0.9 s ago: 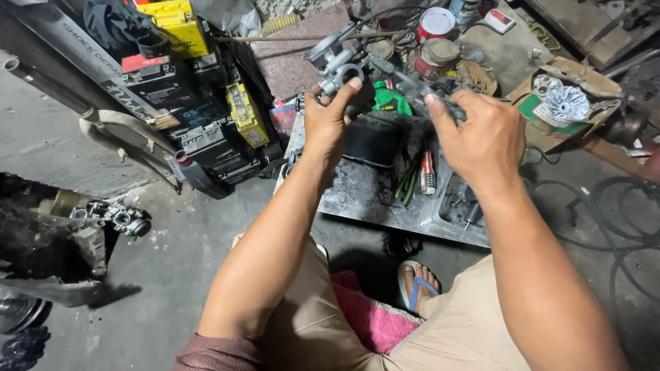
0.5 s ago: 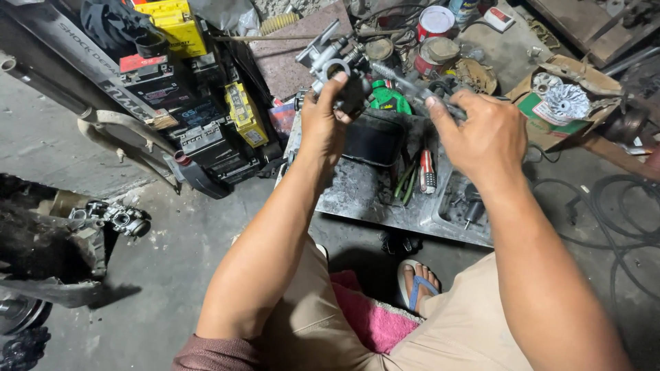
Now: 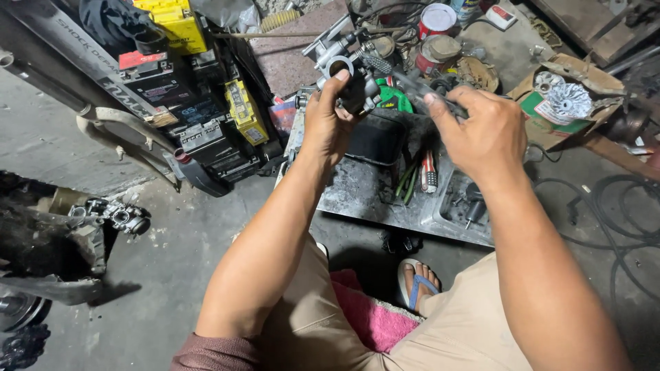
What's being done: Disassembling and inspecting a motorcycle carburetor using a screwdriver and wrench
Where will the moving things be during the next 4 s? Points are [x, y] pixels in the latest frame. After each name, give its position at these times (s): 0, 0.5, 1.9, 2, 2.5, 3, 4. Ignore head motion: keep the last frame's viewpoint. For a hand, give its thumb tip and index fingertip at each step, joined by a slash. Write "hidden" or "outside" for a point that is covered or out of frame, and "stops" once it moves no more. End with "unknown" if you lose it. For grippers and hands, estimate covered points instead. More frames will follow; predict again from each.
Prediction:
silver metal carburetor: [342, 66] [347, 66] [346, 65] [348, 66] [351, 66] [354, 68] [358, 77]
gray cleaning brush: [412, 85] [413, 81] [406, 83] [406, 83] [406, 79] [404, 73] [417, 151]
left hand: [348, 68]/[344, 77] [369, 83]/[335, 70] [371, 81]/[332, 80] [367, 83]/[328, 82] [362, 70]/[348, 78] [370, 72]/[354, 81] [364, 76]/[357, 87]
right hand: [434, 97]/[446, 105] [433, 98]/[450, 102] [424, 101]/[441, 98] [423, 101]/[438, 103] [426, 98]/[439, 99] [416, 92]/[425, 105] [418, 161]/[422, 160]

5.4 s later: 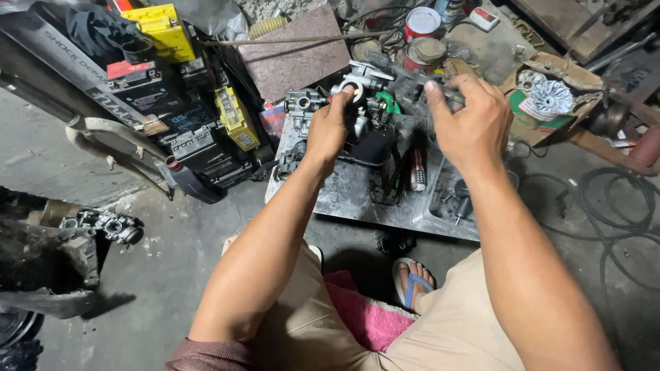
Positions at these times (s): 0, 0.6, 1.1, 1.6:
gray cleaning brush: [438, 91] [410, 86] stops
right hand: [429, 89]/[445, 92] [429, 100]/[449, 103] [432, 103]/[450, 108] [433, 99]/[450, 103]

